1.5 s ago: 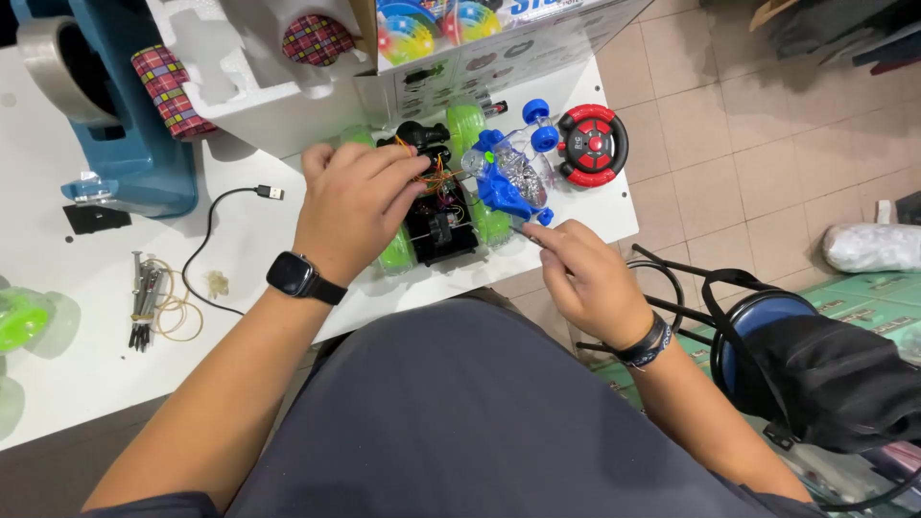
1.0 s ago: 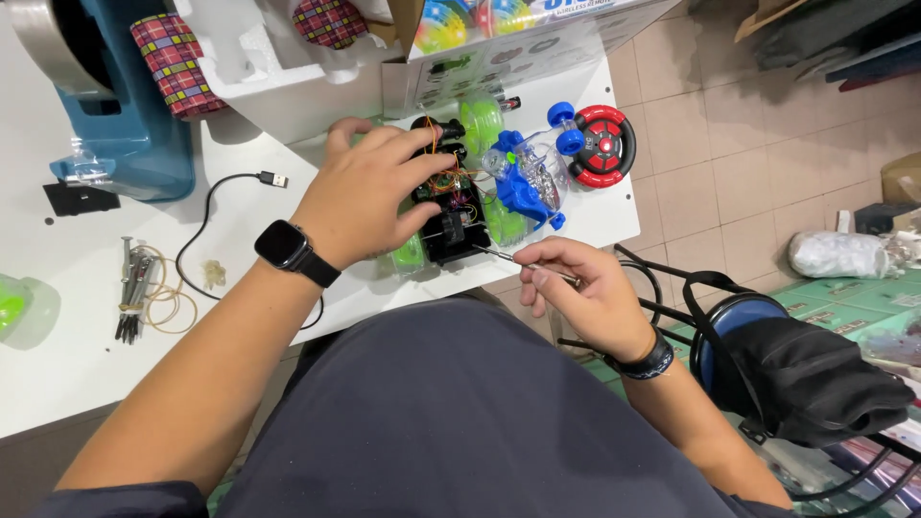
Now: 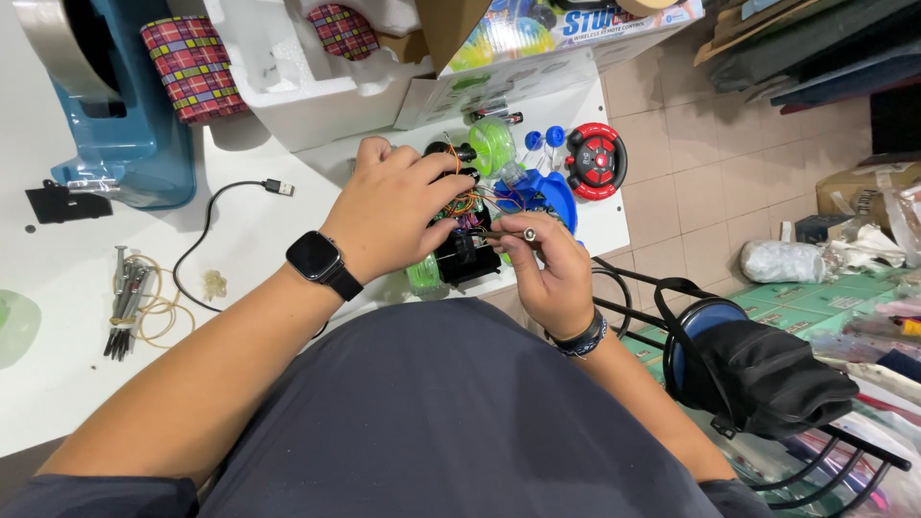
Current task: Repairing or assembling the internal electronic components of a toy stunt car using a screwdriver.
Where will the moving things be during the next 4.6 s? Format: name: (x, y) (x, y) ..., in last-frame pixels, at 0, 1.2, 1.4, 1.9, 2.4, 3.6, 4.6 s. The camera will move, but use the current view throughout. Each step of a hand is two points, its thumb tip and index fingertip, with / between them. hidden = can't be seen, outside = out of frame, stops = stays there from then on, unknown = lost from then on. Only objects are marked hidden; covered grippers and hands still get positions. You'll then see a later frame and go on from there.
small metal screwdriver: (511, 235) (591, 211) (576, 232) (574, 230) (584, 211) (615, 230) (504, 229)
blue and clear toy car body shell: (538, 196) (538, 196) (538, 196) (536, 196) (545, 171) stops
left hand: (453, 222)/(462, 186) (448, 226)/(459, 187) (447, 226)/(456, 190) (445, 229)/(453, 192) (446, 228)/(465, 165) (448, 223)/(453, 180) (447, 228)/(453, 193)
right hand: (512, 235)/(505, 221) (565, 228)/(583, 197) (553, 256)/(573, 210) (561, 229)/(565, 234) (568, 207)/(577, 217) (619, 228)/(617, 211) (499, 229)/(497, 224)

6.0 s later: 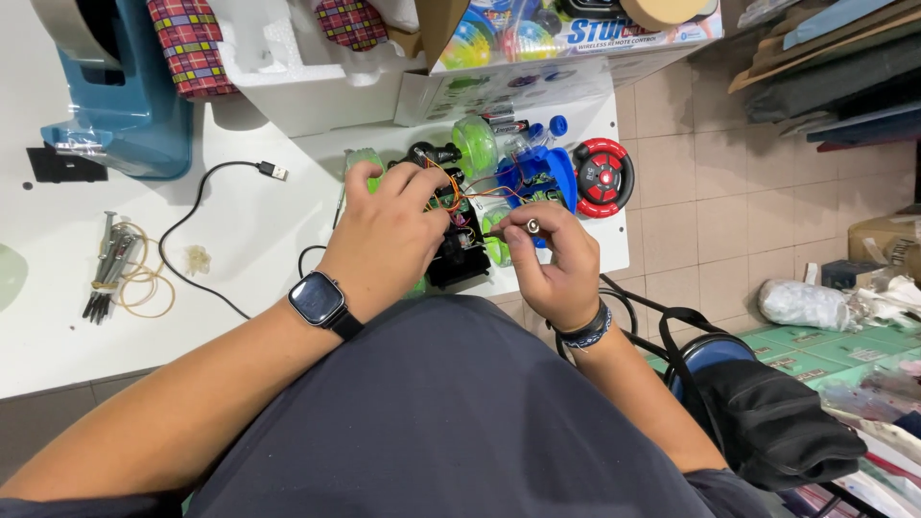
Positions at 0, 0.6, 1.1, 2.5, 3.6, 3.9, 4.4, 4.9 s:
small metal screwdriver: (517, 230) (492, 234) (476, 228) (450, 224) (444, 222) (449, 225) hidden hidden
left hand: (435, 232)/(430, 228) (438, 207)/(435, 205) (444, 202)/(441, 190) (446, 206)/(435, 192) (445, 207)/(435, 195) stops
right hand: (514, 225)/(512, 217) (487, 233)/(485, 223) (468, 227)/(468, 219) (453, 231)/(462, 223) (457, 229)/(446, 219) stops

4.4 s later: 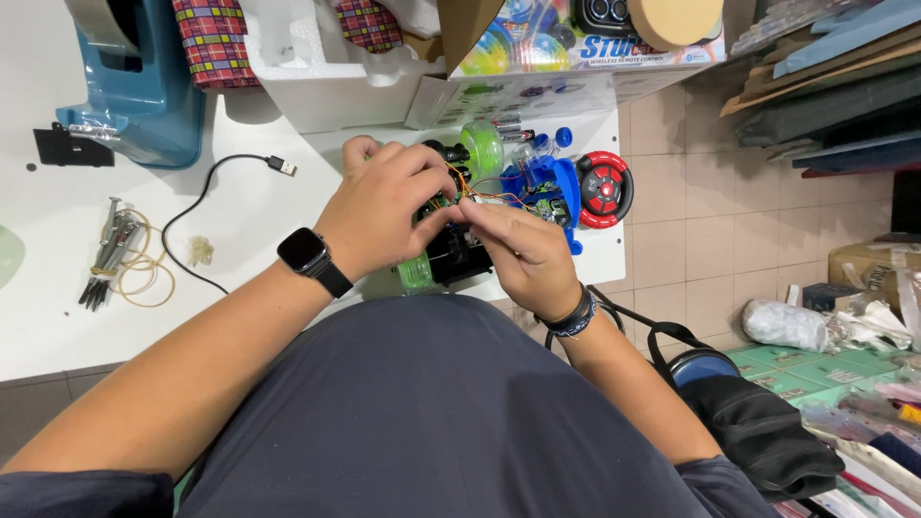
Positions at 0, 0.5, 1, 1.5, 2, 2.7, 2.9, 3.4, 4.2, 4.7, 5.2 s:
small metal screwdriver: hidden hidden hidden (455, 224) (481, 225) (509, 218) (510, 219) (523, 216) (532, 267) stops
left hand: (451, 209)/(446, 197) (452, 213)/(447, 201) (448, 214)/(440, 206) (435, 235)/(425, 227) (439, 233)/(431, 230) (464, 234)/(465, 216) (470, 230)/(467, 223) (459, 217)/(455, 216) (450, 200)/(447, 199) (452, 201)/(449, 196) (446, 225)/(447, 231)
right hand: (469, 225)/(457, 209) (467, 228)/(457, 213) (461, 237)/(458, 218) (465, 234)/(463, 210) (498, 225)/(501, 197) (538, 205)/(546, 175) (531, 210)/(541, 179) (567, 210)/(567, 184) (496, 257)/(520, 247) (501, 251)/(522, 262) (509, 253)/(532, 263)

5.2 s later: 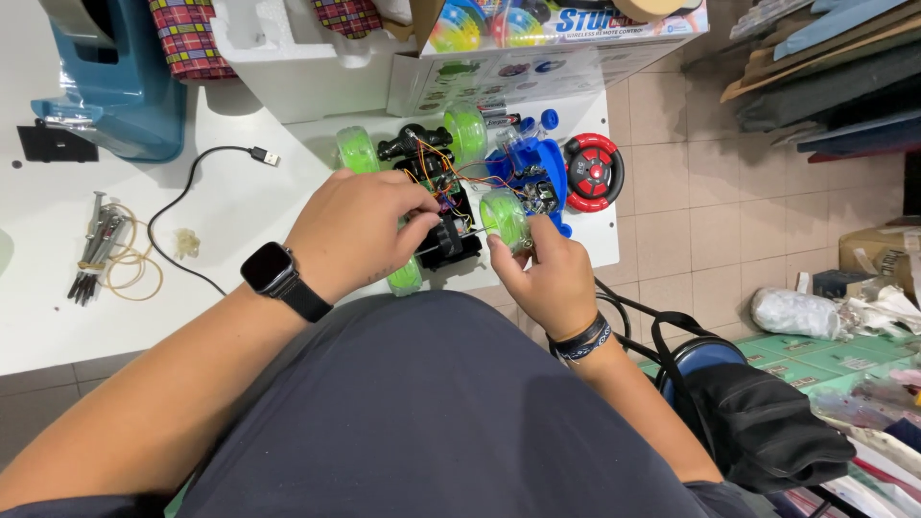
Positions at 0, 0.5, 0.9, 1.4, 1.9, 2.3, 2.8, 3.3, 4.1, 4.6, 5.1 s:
small metal screwdriver: (524, 253) (524, 257) (523, 256) (518, 256) (523, 255) (518, 258) (520, 262) (518, 267) (518, 270) stops
left hand: (429, 210)/(431, 218) (429, 219)/(440, 223) (428, 220)/(429, 228) (427, 220)/(428, 228) (423, 226)/(431, 235) (434, 224)/(434, 226) (439, 226)/(431, 231) (438, 239)/(424, 244) (425, 235)/(416, 239) (430, 233)/(425, 236) (432, 227)/(442, 220)
right hand: (498, 239)/(522, 249) (495, 240)/(520, 243) (495, 240)/(518, 242) (492, 244)/(515, 244) (493, 246)/(515, 247) (492, 249)/(513, 248) (494, 254)/(514, 249) (491, 260)/(512, 254) stops

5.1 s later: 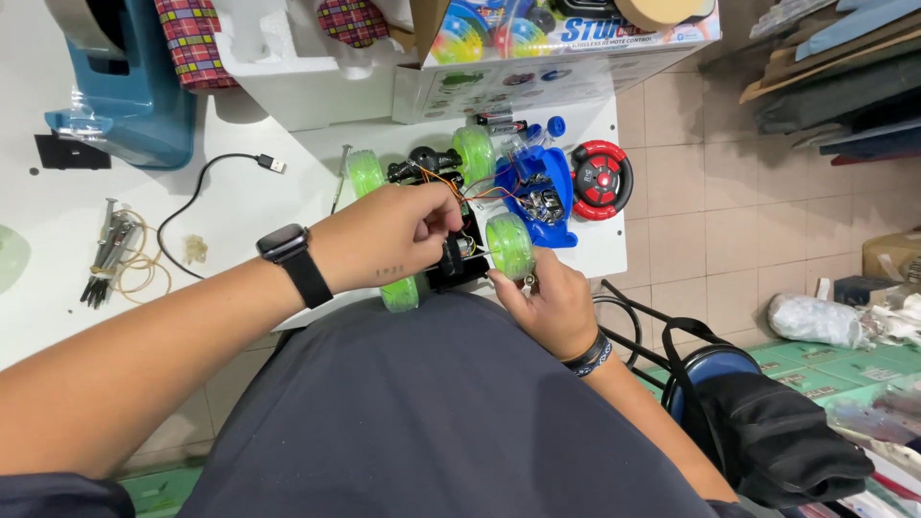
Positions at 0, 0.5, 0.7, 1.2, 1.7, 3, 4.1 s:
small metal screwdriver: (530, 281) (524, 286) (525, 290) (533, 290) (548, 286) (508, 229) (507, 238)
left hand: (436, 238)/(445, 232) (432, 240)/(446, 243) (435, 247)/(440, 251) (465, 261)/(458, 263) (451, 288)/(440, 251) (449, 292)/(439, 250) (433, 256)/(424, 263)
right hand: (499, 272)/(523, 271) (494, 277)/(519, 272) (497, 279)/(521, 275) (499, 277)/(524, 272) (500, 300)/(522, 258) (515, 220)/(492, 229) (521, 224)/(497, 237)

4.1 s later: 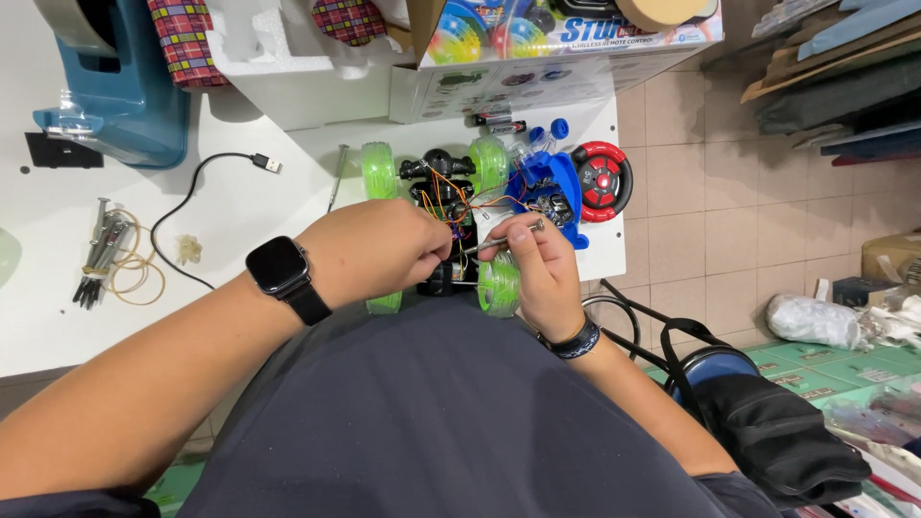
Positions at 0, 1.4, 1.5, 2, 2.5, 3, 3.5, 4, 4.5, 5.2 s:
small metal screwdriver: (504, 239) (503, 240) (503, 239) (503, 238) (504, 249) (500, 249) (506, 243) (516, 234) (514, 208) (619, 231)
axle with gearbox and two green wheels: (442, 276) (439, 275) (438, 275) (444, 273) (441, 276) (441, 274) (445, 271) (456, 262) (458, 265) (455, 258)
left hand: (429, 256)/(420, 263) (436, 251)/(435, 259) (434, 251)/(436, 260) (444, 255)/(431, 262) (421, 223)/(415, 238) (386, 205)/(391, 223) (331, 223)/(329, 228) (381, 249)/(383, 224) (429, 273)/(428, 262) (433, 270)/(433, 296)
right hand: (518, 224)/(494, 237) (522, 225)/(494, 239) (522, 225)/(494, 238) (523, 223)/(495, 236) (529, 227)/(501, 244) (520, 224)/(498, 244) (528, 215)/(505, 235) (546, 200)/(521, 220) (549, 181)/(520, 194) (646, 222)/(596, 230)

